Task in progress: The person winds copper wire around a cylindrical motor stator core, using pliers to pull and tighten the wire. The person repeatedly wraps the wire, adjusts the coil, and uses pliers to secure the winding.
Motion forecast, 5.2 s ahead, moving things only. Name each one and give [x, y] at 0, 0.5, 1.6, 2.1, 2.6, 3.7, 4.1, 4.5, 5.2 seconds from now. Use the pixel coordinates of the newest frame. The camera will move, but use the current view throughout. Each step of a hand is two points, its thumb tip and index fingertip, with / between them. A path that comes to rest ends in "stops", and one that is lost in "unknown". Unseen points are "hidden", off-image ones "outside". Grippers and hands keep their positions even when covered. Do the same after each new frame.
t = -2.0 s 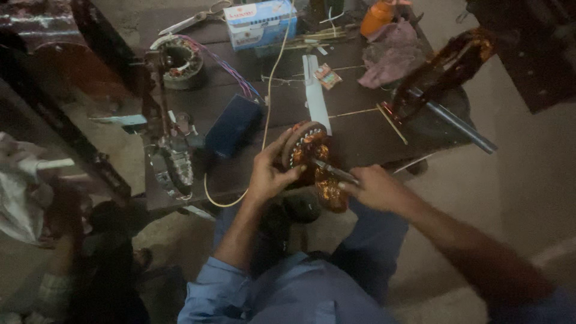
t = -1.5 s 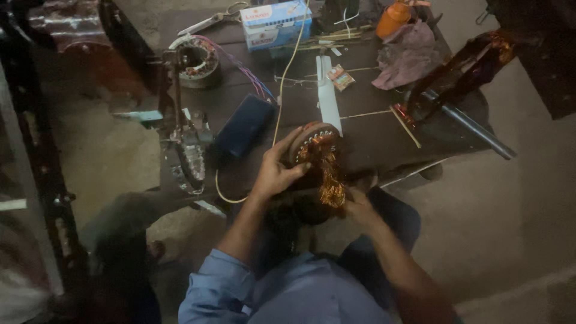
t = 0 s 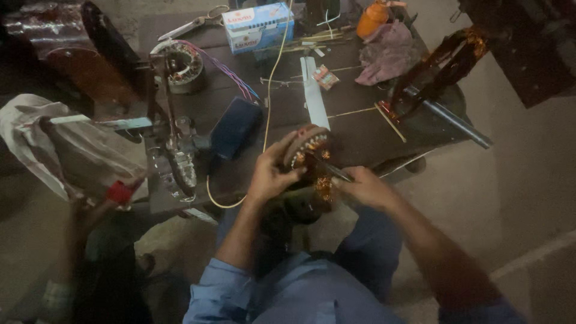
pliers: [333, 170] [330, 174] [331, 170] [328, 170] [329, 169] [328, 182] [329, 179] [330, 180] [354, 174]
loose copper wire coil: [324, 189] [319, 188] [323, 188] [319, 182] [321, 186] [320, 189] [314, 190] [310, 192] [323, 188]
left hand: [307, 170]/[297, 130] [305, 165]/[295, 124] [310, 174]/[299, 132] [300, 160]/[285, 123] [301, 167]/[287, 129] [310, 176]/[295, 136] [310, 179]/[297, 139] [302, 173]/[289, 135] [295, 158]/[281, 128]
right hand: [331, 181]/[333, 187] [324, 182]/[330, 191] [342, 191]/[353, 180] [330, 185]/[334, 187] [348, 184]/[347, 177] [340, 189]/[341, 179] [328, 189]/[335, 185] [320, 184]/[320, 189] [352, 186]/[347, 176]

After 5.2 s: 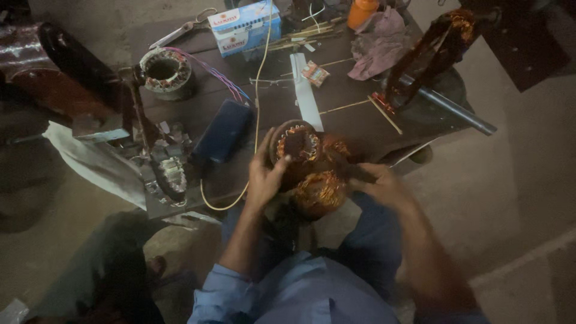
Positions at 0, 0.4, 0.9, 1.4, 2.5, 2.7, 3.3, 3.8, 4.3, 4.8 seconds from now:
pliers: [351, 169] [353, 166] [341, 162] [345, 176] [352, 170] [357, 172] [362, 149] [354, 113] stops
loose copper wire coil: [321, 184] [327, 179] [323, 162] [301, 156] [286, 156] [285, 156] [285, 151] [308, 151] [292, 163] [306, 166]
left hand: [289, 157]/[273, 127] [281, 134]/[265, 115] [332, 180]/[302, 126] [297, 156]/[298, 150] [269, 139]/[275, 142] [269, 139]/[278, 143] [266, 131]/[276, 132] [302, 149]/[312, 147] [270, 153]/[277, 172] [282, 155]/[297, 162]
right hand: [350, 182]/[345, 172] [355, 181]/[351, 170] [343, 180]/[342, 178] [358, 198]/[350, 181] [341, 187]/[338, 161] [355, 197]/[342, 173] [355, 171]/[365, 159] [307, 167]/[298, 130] [322, 185]/[311, 151] [384, 173]/[348, 144]

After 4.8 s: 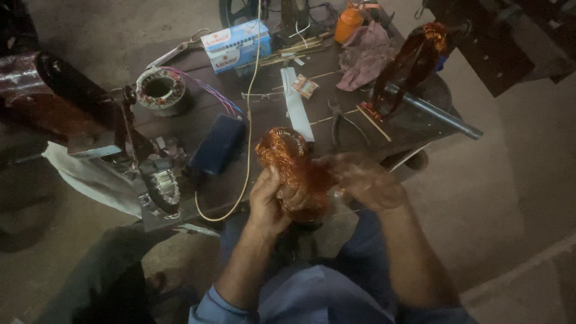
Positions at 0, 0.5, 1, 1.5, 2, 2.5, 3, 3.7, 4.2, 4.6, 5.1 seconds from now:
loose copper wire coil: [295, 176] [297, 171] [321, 186] [343, 198] [333, 190] [346, 174] [409, 80] [420, 83] [408, 77] [405, 69] [405, 69]
left hand: [272, 165]/[287, 172] [282, 163]/[292, 175] [281, 208]/[293, 177] [308, 240]/[325, 184] [295, 193]/[295, 170] [291, 154]/[288, 140] [309, 134]/[293, 89] [334, 207]/[336, 190] [309, 215]/[310, 202] [272, 185]/[268, 174] [275, 141]/[267, 127]
right hand: [371, 179]/[336, 153] [352, 209]/[355, 158] [363, 155]/[361, 143] [357, 144]/[358, 135] [377, 167]/[369, 152] [380, 180]/[379, 165] [456, 126]/[450, 123] [425, 133]/[423, 132] [376, 135]/[389, 128] [364, 168]/[373, 153] [317, 207]/[318, 192]

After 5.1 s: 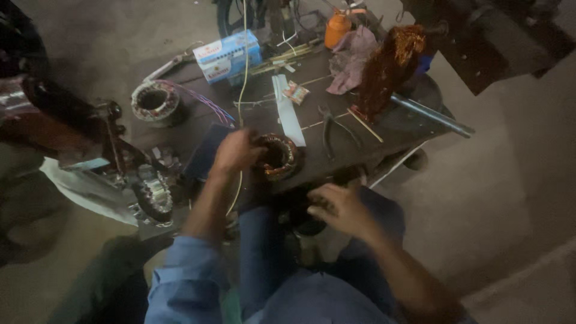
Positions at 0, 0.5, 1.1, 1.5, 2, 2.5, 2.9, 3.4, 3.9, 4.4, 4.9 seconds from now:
stator core with copper windings: [276, 156] [274, 156] [266, 149] [250, 157] [260, 157] [263, 158] [257, 158] [261, 159] stops
pliers: [335, 128] [335, 128] [335, 128] [335, 128] [335, 128] [331, 126] [348, 138] [350, 194] [297, 203] [299, 200] [305, 199]
left hand: [268, 147]/[260, 133] [275, 146]/[273, 129] [272, 166]/[261, 148] [284, 180]/[264, 139] [285, 153]/[288, 149] [273, 138]/[273, 141] [265, 141]/[274, 151] [274, 148]/[283, 155] [273, 145]/[279, 151] [284, 148]/[288, 151] [286, 147]/[291, 153]
right hand: [311, 211]/[312, 195] [320, 211]/[321, 197] [308, 172]/[323, 132] [295, 172]/[285, 143] [326, 154]/[338, 137] [327, 144]/[341, 134] [357, 146]/[361, 129] [345, 220]/[335, 208] [308, 218]/[288, 203] [307, 202]/[290, 206] [300, 208]/[301, 214]

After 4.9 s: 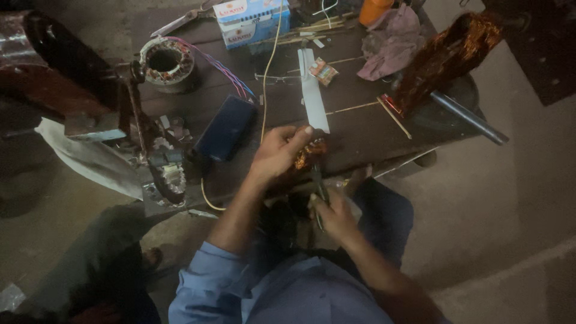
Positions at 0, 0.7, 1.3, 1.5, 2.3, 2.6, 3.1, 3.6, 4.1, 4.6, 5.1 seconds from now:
stator core with copper windings: [308, 149] [309, 151] [309, 149] [308, 149] [314, 152] [316, 152] [310, 152] [307, 153] [301, 149] [296, 149] [296, 151]
pliers: [319, 187] [317, 194] [318, 181] [318, 179] [308, 196] [307, 196] [307, 193] [312, 184] [303, 184] [341, 172] [369, 130]
left hand: [310, 130]/[311, 137] [317, 139]/[314, 138] [311, 129]/[311, 139] [307, 129]/[310, 134] [319, 136]/[315, 141] [318, 138]/[313, 139] [314, 137]/[313, 138] [304, 134]/[306, 142] [288, 120]/[293, 134] [283, 123]/[289, 138] [282, 128]/[289, 128]
right hand: [311, 195]/[311, 201] [321, 188]/[309, 187] [308, 190]/[320, 185] [307, 187]/[322, 185] [310, 179]/[297, 187] [315, 186]/[304, 186] [314, 182]/[299, 186] [296, 192]/[306, 189] [292, 197]/[307, 198] [342, 195]/[340, 186] [306, 157]/[313, 151]

